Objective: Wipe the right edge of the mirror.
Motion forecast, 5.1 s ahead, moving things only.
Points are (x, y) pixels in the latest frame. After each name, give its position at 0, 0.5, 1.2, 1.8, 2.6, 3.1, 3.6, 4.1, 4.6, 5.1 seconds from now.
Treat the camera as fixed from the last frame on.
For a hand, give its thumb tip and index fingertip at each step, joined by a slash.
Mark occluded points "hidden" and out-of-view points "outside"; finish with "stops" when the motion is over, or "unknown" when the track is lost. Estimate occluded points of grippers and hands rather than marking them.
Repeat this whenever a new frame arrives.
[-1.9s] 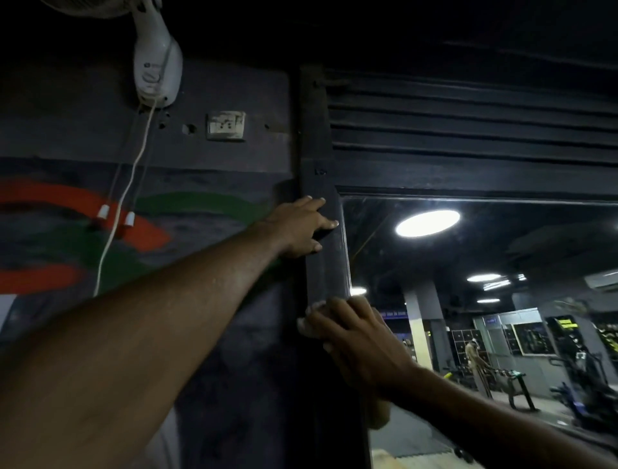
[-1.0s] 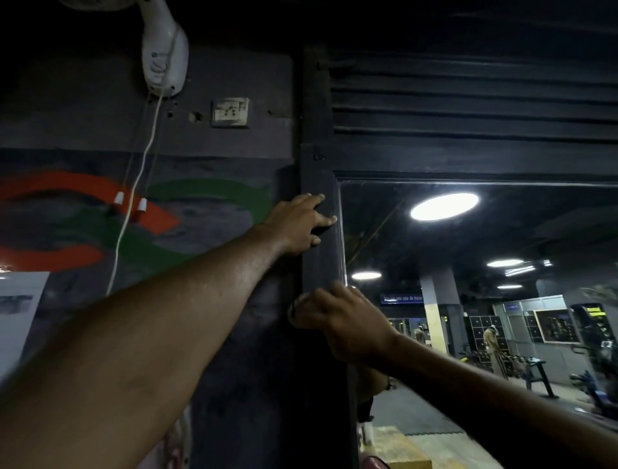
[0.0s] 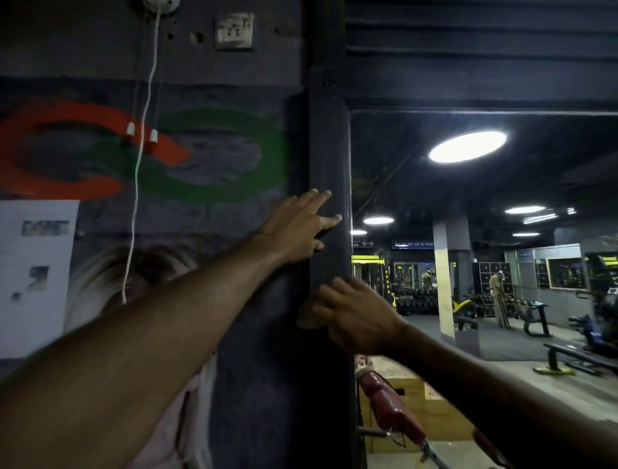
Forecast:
small grey cleaning cloth: (309, 315) (323, 305) (332, 433) (317, 465) outside outside outside outside outside outside
left hand: (324, 243)/(343, 208) (319, 272)/(338, 236) (323, 341)/(342, 304) (308, 400)/(331, 364) outside/(336, 427) outside/(340, 452) outside outside outside outside
right hand: (327, 330)/(312, 310) (336, 336)/(326, 305) (345, 463)/(329, 426) outside/(316, 461) outside outside outside outside outside outside

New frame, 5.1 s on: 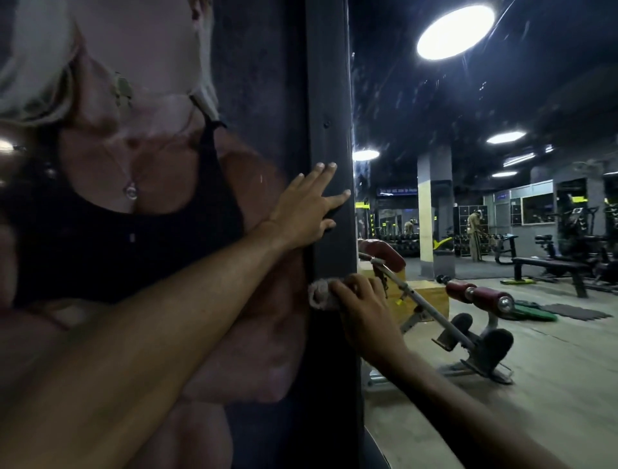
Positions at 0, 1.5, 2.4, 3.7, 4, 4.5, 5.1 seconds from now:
small grey cleaning cloth: (323, 294) (320, 406) (336, 383) outside outside outside outside
left hand: (333, 222)/(350, 184) (310, 293)/(346, 261) (309, 345)/(343, 309) (305, 432)/(338, 393) (303, 430)/(337, 392) outside/(347, 431) outside
right hand: (341, 314)/(332, 285) (333, 419)/(323, 396) (347, 416)/(339, 389) outside/(356, 463) outside outside outside

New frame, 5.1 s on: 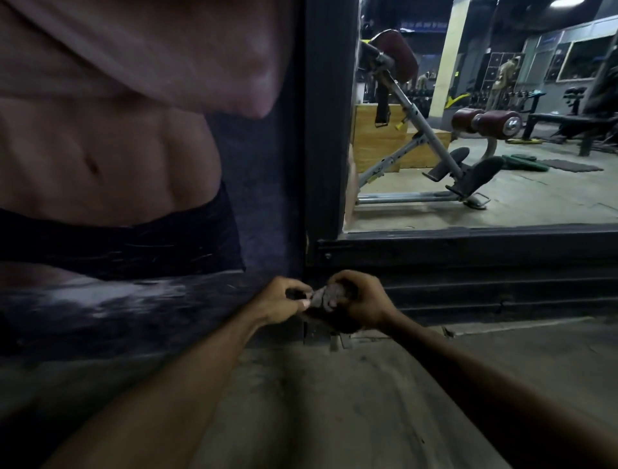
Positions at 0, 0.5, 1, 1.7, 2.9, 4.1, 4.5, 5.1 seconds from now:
small grey cleaning cloth: (326, 300) (322, 270) (331, 189) (314, 246) (348, 236) (440, 236) (442, 241) (461, 236)
left hand: (306, 305)/(308, 294) (295, 253)/(315, 271) (297, 190)/(308, 143) (291, 182)/(326, 136) (310, 263)/(324, 212) (352, 265)/(367, 235) (356, 262)/(376, 230) (368, 262)/(398, 229)
right hand: (335, 303)/(331, 285) (314, 291)/(324, 252) (329, 215)/(331, 182) (319, 255)/(308, 246) (352, 264)/(346, 236) (444, 253)/(447, 226) (446, 257)/(440, 236) (458, 252)/(457, 231)

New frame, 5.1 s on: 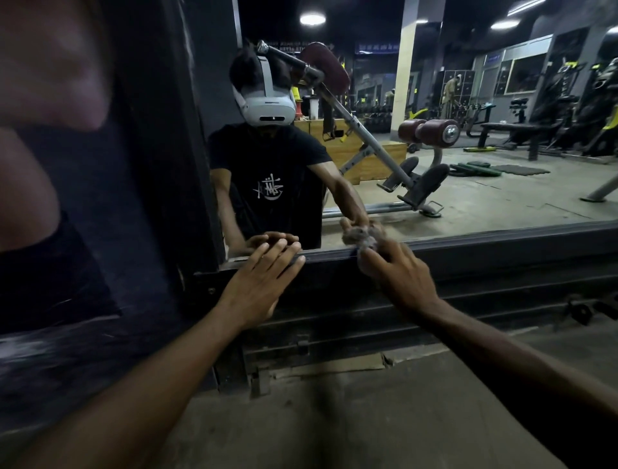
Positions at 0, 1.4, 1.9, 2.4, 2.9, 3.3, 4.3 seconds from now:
small grey cleaning cloth: (368, 255) (451, 243) (464, 263) (445, 250) (451, 251) (450, 250) (522, 240)
left hand: (269, 292)/(296, 252) (341, 280)/(361, 241) (361, 279)/(382, 236) (397, 274)/(409, 235) (403, 271)/(419, 232) (401, 271)/(417, 235) (432, 275)/(452, 237)
right hand: (367, 274)/(362, 250) (439, 253)/(443, 235) (470, 281)/(475, 255) (427, 275)/(443, 242) (445, 263)/(467, 236) (449, 275)/(455, 240) (516, 248)/(517, 232)

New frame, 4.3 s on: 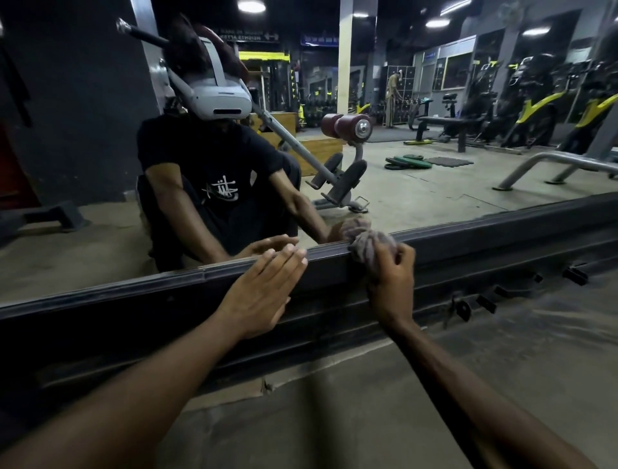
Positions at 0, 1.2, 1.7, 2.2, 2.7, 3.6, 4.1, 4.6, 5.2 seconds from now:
small grey cleaning cloth: (373, 250) (419, 309) (395, 329) (394, 334) (402, 331) (392, 342) (382, 346) (384, 332) (385, 325)
left hand: (282, 295)/(297, 251) (401, 292)/(398, 309) (376, 334)/(381, 327) (372, 313)/(370, 310) (366, 321)/(356, 326) (356, 302)/(361, 314) (353, 313)/(320, 309) (352, 315)/(343, 321) (373, 301)/(365, 311)
right hand: (367, 259)/(368, 241) (409, 319)/(427, 301) (402, 314)/(410, 322) (387, 311)/(394, 312) (398, 313)/(401, 309) (412, 307)/(412, 320) (410, 303)/(421, 301) (422, 317)/(421, 311) (388, 301)/(398, 309)

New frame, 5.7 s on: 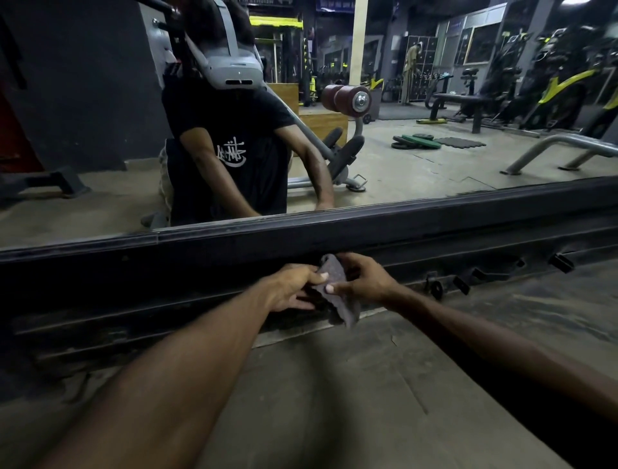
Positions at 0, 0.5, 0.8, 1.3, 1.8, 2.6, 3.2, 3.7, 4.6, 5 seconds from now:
small grey cleaning cloth: (337, 288) (356, 225) (323, 213) (353, 215) (384, 214) (419, 203) (419, 213) (442, 206) (497, 201) (511, 206)
left hand: (326, 279)/(329, 276) (279, 252)/(290, 215) (279, 249)/(283, 209) (295, 242)/(309, 211) (309, 237)/(321, 204) (347, 237)/(361, 200) (371, 233)/(383, 193) (395, 226)/(403, 190) (421, 229)/(433, 194) (441, 221)/(452, 191)
right hand: (325, 292)/(331, 268) (351, 230)/(364, 208) (314, 235)/(320, 214) (346, 234)/(349, 211) (370, 236)/(376, 211) (420, 232)/(423, 199) (418, 237)/(423, 201) (432, 228)/(436, 196) (486, 219)/(500, 196) (509, 228)/(517, 198)

